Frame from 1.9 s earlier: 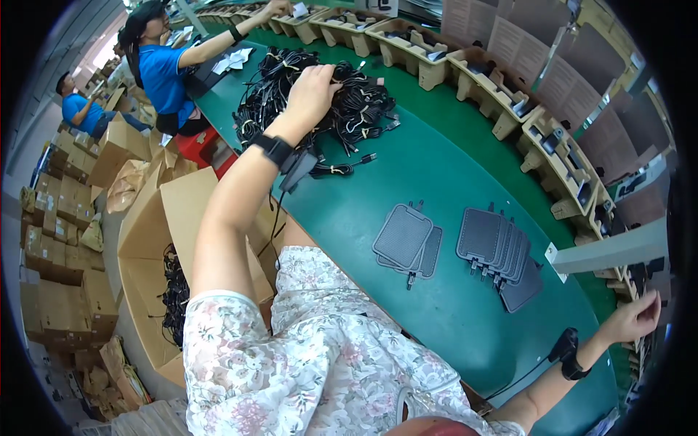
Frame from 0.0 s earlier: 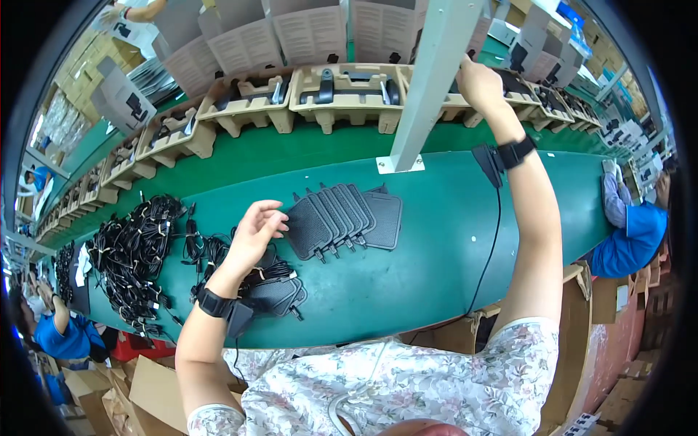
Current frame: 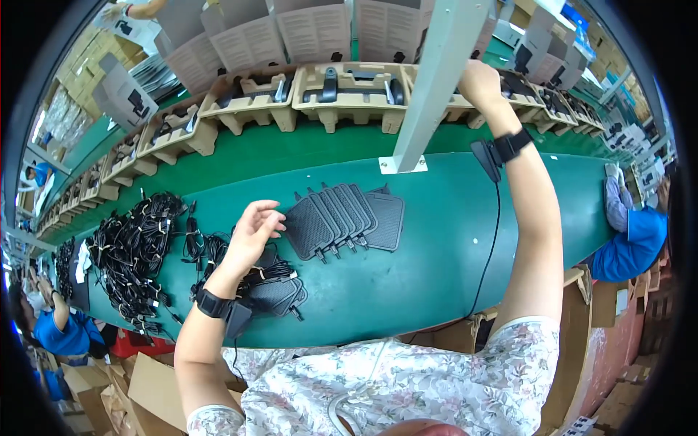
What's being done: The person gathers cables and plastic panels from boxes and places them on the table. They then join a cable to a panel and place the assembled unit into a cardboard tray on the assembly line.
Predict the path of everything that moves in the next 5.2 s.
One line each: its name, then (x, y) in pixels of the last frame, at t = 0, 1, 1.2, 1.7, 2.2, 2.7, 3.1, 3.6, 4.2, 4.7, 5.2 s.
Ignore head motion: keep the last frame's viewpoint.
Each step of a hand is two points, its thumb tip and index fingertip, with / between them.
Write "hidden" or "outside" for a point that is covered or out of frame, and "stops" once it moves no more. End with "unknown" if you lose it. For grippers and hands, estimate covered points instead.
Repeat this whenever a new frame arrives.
dark textured plastic panel: (308, 228) (306, 234) (301, 232) (371, 267) (397, 73) (380, 85) (380, 85) (380, 85) hidden hidden hidden
dark textured plastic panel: (328, 218) (328, 218) (319, 223) (289, 185) (289, 185) (289, 185) (301, 170) (290, 106) (316, 69) (342, 69) (342, 69)
coiled black USB cable: (192, 240) (192, 240) (192, 240) (192, 240) (192, 240) (192, 240) (192, 240) (192, 240) (189, 240) (166, 239) (177, 216)
left hand: (277, 217)/(278, 205) (305, 240)/(297, 200) (303, 235)/(294, 202) (349, 272)/(360, 264) (236, 239)/(226, 215) (276, 204)/(259, 183) (301, 167)/(285, 152) (267, 175)/(252, 158) (197, 250)/(187, 241) (176, 241)/(158, 229) (164, 218)/(178, 203)
right hand: (450, 68)/(459, 64) (416, 75)/(417, 71) (454, 74)/(457, 67) (406, 243)/(405, 222) (443, 78)/(443, 79) (448, 77)/(453, 69) (408, 153)/(405, 144) (313, 107)/(325, 107) (312, 67)/(323, 54) (160, 241)/(148, 234) (153, 197)/(150, 184)

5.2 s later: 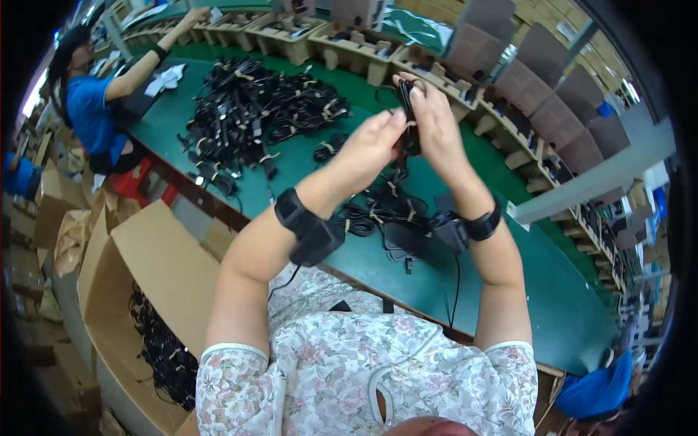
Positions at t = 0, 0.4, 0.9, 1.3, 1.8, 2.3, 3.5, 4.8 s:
coiled black USB cable: (409, 120) (476, 237) (565, 167) (547, 151) hidden hidden hidden hidden
coiled black USB cable: (330, 147) (330, 147) (330, 147) (330, 147) (330, 147) (330, 147) (383, 129) (534, 114)
left hand: (401, 111)/(417, 112) (479, 224)/(481, 225) (453, 195)/(452, 190) (418, 180)/(418, 175) (408, 170)/(408, 167) (304, 139)/(303, 132) (365, 137)/(381, 113) (352, 143)/(351, 130)
right hand: (413, 89)/(406, 76) (487, 251)/(495, 215) (571, 162)/(572, 158) (555, 151)/(556, 151) (551, 148)/(554, 150) (551, 153)/(554, 153) (389, 127)/(380, 119) (535, 107)/(541, 110)

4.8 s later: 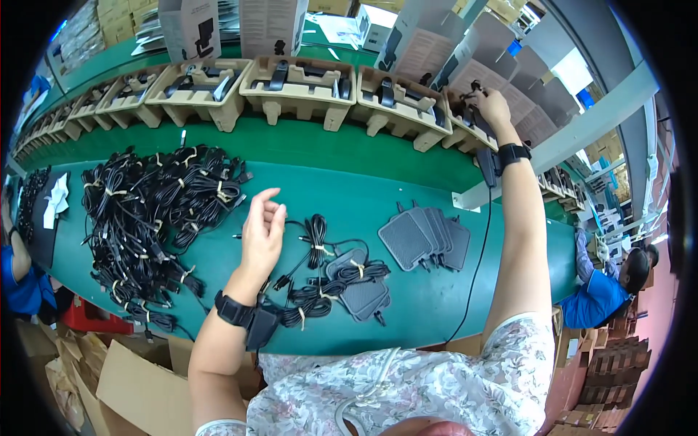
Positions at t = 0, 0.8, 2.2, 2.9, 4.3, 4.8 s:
dark textured plastic panel: (405, 241) (405, 241) (433, 170) (445, 110) hidden hidden
coiled black USB cable: (474, 94) (456, 97) hidden hidden hidden hidden
coiled black USB cable: (316, 241) (316, 241) (316, 241) (316, 241) (332, 210) (361, 165)
left hand: (286, 211)/(279, 193) (282, 220)/(276, 200) (287, 218)/(287, 207) (285, 222)/(287, 210) (320, 232)/(315, 211) (292, 209)/(285, 195)
right hand: (477, 89)/(482, 88) (447, 93)/(454, 98) (443, 165)/(448, 149) (462, 104)/(474, 96) (336, 222)/(318, 198) (368, 161)/(371, 154)

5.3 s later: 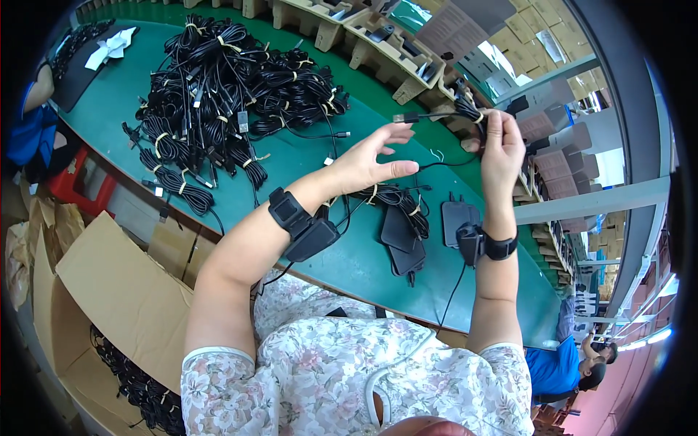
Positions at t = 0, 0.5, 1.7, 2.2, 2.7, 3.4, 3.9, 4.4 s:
coiled black USB cable: (472, 112) (407, 171) (434, 169) (395, 193) (524, 148) hidden hidden hidden
left hand: (415, 169)/(411, 135) (405, 152)/(404, 166) (406, 172)/(413, 181) (391, 187)/(389, 191) (377, 171)/(380, 163) (368, 165)/(371, 157) stops
right hand: (484, 117)/(474, 121) (413, 169)/(420, 146) (452, 150)/(428, 153) (412, 191)/(413, 179) (528, 140)/(533, 144) (511, 138)/(514, 147) (520, 143)/(524, 151) (519, 147)/(520, 143)

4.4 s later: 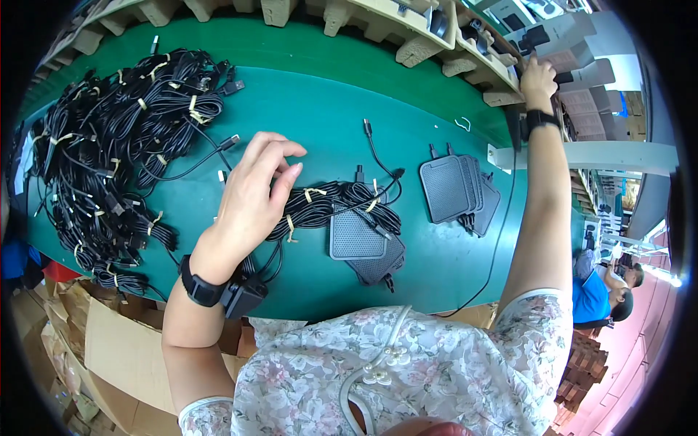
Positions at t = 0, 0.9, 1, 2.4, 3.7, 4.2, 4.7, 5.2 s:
dark textured plastic panel: (445, 187) (482, 120) (493, 103) hidden (562, 96) hidden hidden hidden
dark textured plastic panel: (358, 230) (358, 230) (358, 230) (358, 230) (358, 230) (358, 230) (358, 230) (338, 182)
coiled black USB cable: (371, 206) (371, 206) (371, 206) (333, 186) (472, 88) (513, 61) hidden hidden
coiled black USB cable: (313, 196) (313, 196) (313, 196) (283, 150) (221, 132) stops
left hand: (297, 168)/(300, 154) (292, 165)/(294, 155) (292, 165)/(294, 156) (284, 163)/(270, 145) (318, 173)/(325, 150) (308, 177)/(311, 150) (325, 205)/(334, 163) (322, 221)/(346, 177)
right hand: (530, 67)/(530, 62) (489, 125)/(491, 100) (504, 106)/(509, 84) (344, 193)/(355, 154) (467, 105)/(477, 87) (509, 54)/(516, 60) (514, 46)/(517, 53) (519, 62)/(521, 57)

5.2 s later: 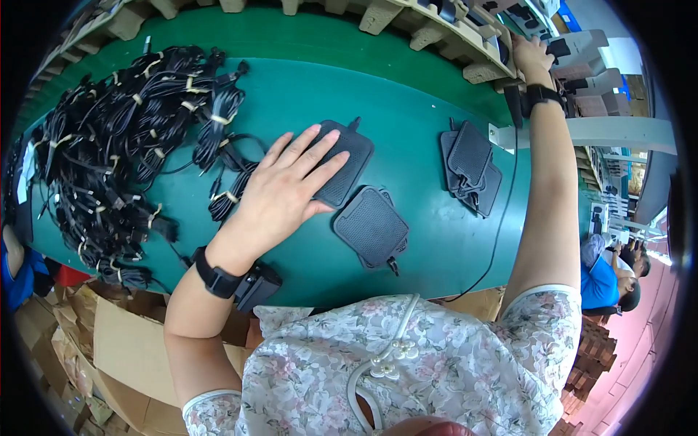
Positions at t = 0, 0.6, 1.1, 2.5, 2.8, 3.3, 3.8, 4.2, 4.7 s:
dark textured plastic panel: (339, 162) (372, 175) (500, 31) (523, 47) (523, 47) (523, 47) hidden hidden hidden
coiled black USB cable: (218, 121) (218, 121) (235, 100) (289, 120) (289, 120) (304, 125) stops
coiled black USB cable: (230, 196) (230, 196) (230, 196) (306, 179) (364, 170) (527, 4) (509, 13) (483, 1) hidden
left hand: (325, 202)/(347, 157) (336, 197)/(360, 174) (240, 126)/(224, 94) (324, 149)/(339, 153) (338, 183)/(345, 178) (301, 157)/(301, 137) (297, 156)/(296, 135) stops
right hand: (519, 42)/(521, 37) (404, 154)/(402, 138) (512, 35)/(511, 45) (321, 154)/(278, 104) (385, 179)/(356, 115) (524, 6)/outside (508, 14)/(514, 11) (479, 9)/(486, 15) (486, 21)/(488, 17)

